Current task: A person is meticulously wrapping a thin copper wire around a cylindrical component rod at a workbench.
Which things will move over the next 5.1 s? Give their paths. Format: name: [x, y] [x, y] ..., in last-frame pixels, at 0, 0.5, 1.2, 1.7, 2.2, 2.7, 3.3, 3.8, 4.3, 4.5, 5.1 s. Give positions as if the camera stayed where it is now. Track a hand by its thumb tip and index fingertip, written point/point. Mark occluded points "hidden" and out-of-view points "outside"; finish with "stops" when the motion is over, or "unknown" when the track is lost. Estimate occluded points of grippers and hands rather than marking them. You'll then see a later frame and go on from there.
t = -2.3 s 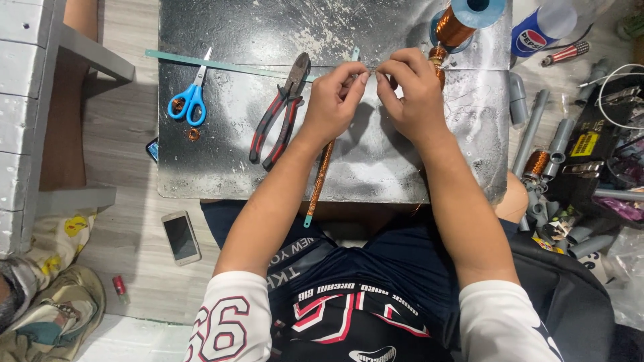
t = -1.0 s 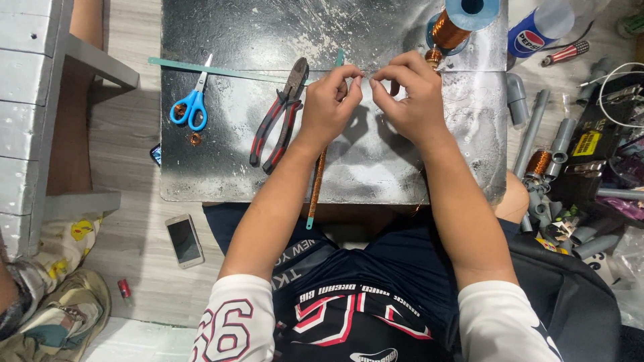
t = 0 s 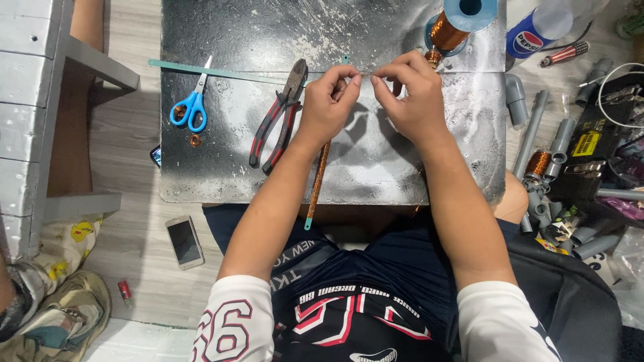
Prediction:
thin copper wire strand: [366, 74] [371, 79] [370, 78] [371, 79] [372, 82] [365, 82] [368, 80] [371, 79] [371, 83] [370, 84] [368, 88]
left hand: [358, 81]/[360, 82] [364, 86]/[368, 83] [367, 85]/[370, 78] [366, 85]/[369, 78] [371, 89]/[370, 84] [365, 82]/[362, 82] [361, 79]/[366, 82] [362, 82]/[366, 76] [367, 87]/[369, 87] [367, 90]/[367, 88] [365, 93]/[366, 91]

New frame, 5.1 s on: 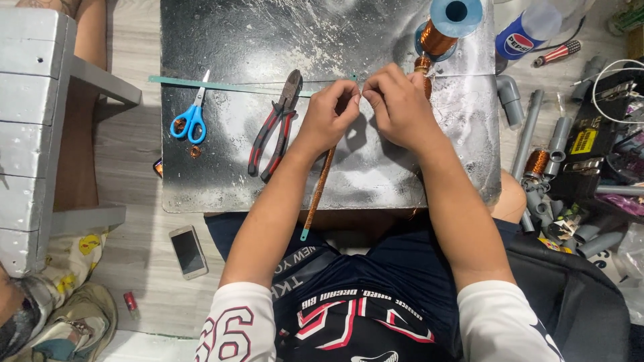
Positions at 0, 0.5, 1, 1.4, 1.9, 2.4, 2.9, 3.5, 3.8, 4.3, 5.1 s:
right hand: [369, 92]/[367, 94] [373, 96]/[374, 94] [372, 92]/[374, 94] [369, 94]/[371, 95] [361, 104]/[367, 86] [362, 93]/[366, 91] [365, 90]/[364, 86] [361, 98]/[364, 98] [367, 86]/[366, 88] [362, 90]/[360, 87] [368, 90]/[365, 97]

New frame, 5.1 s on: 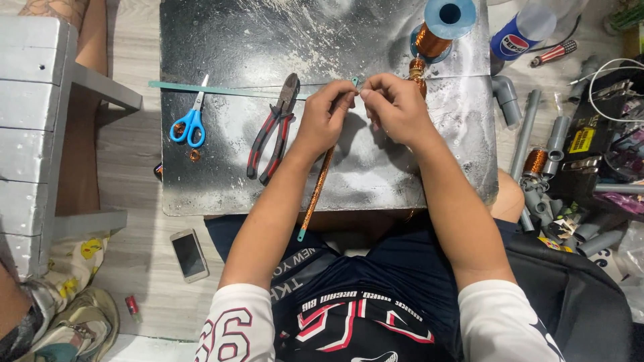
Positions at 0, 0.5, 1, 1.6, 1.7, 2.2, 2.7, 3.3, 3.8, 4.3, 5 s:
left hand: [352, 91]/[358, 93] [350, 93]/[354, 91] [353, 93]/[350, 100] [357, 94]/[355, 102] [357, 94]/[356, 100] [359, 84]/[368, 83] [355, 93]/[363, 89] [353, 95]/[358, 91] [357, 84]/[358, 75] [347, 89]/[356, 88] [341, 79]/[351, 82]
right hand: [364, 92]/[362, 99] [358, 93]/[357, 87] [366, 91]/[362, 87] [370, 84]/[372, 84] [371, 85]/[372, 85] [371, 86]/[374, 85] [371, 91]/[370, 88] [367, 87]/[367, 84] [372, 84]/[372, 83] [363, 81]/[362, 80] [353, 101]/[352, 109]

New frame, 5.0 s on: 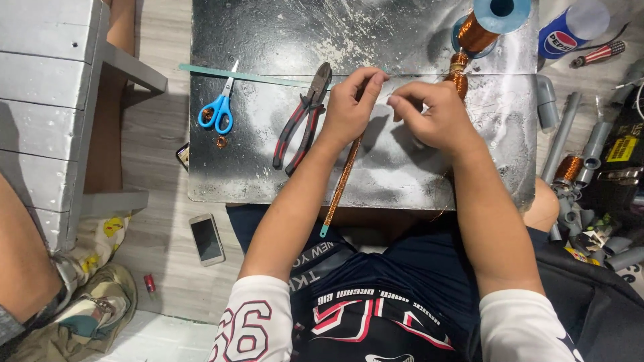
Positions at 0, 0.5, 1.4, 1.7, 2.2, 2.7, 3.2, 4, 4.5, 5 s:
thin copper wire strand: [388, 90] [394, 79] [390, 87] [390, 85] [395, 89] [400, 79] [393, 93] [388, 89] [386, 92] [393, 92]
left hand: [380, 72]/[388, 76] [387, 85]/[390, 82] [384, 86]/[387, 91] [377, 82]/[379, 92] [386, 89]/[391, 91] [391, 91]/[390, 76] [384, 87]/[384, 89] [377, 82]/[383, 97] [378, 83]/[383, 97] [385, 85]/[391, 92]
right hand: [390, 97]/[388, 104] [401, 84]/[399, 78] [396, 86]/[398, 82] [404, 83]/[398, 75] [403, 82]/[403, 77] [413, 76]/[414, 79] [407, 83]/[407, 82] [393, 85]/[394, 85] [393, 88]/[393, 87] [397, 87]/[398, 94]

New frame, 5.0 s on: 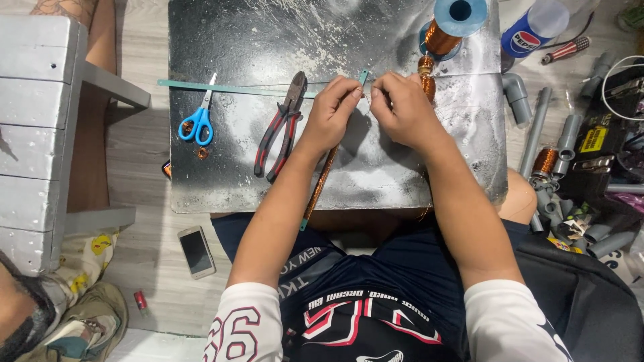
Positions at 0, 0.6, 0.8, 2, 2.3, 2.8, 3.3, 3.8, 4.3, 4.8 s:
thin copper wire strand: [366, 96] [362, 97] [360, 97] [374, 102] [369, 83] [363, 85] [363, 94] [360, 98] [359, 96] [368, 93]
left hand: [357, 90]/[364, 95] [351, 88]/[356, 99] [351, 89]/[356, 101] [363, 90]/[367, 92] [357, 90]/[363, 87] [359, 91]/[366, 87] [357, 94]/[362, 100] [356, 98]/[362, 106] [356, 97]/[351, 109] [360, 97]/[359, 87]
right hand: [371, 91]/[373, 97] [365, 92]/[370, 83] [363, 95]/[366, 92] [382, 87]/[384, 102] [379, 81]/[383, 81] [369, 84]/[369, 81] [365, 87]/[367, 88] [364, 92]/[367, 96] [362, 95]/[366, 91] [372, 91]/[372, 89]

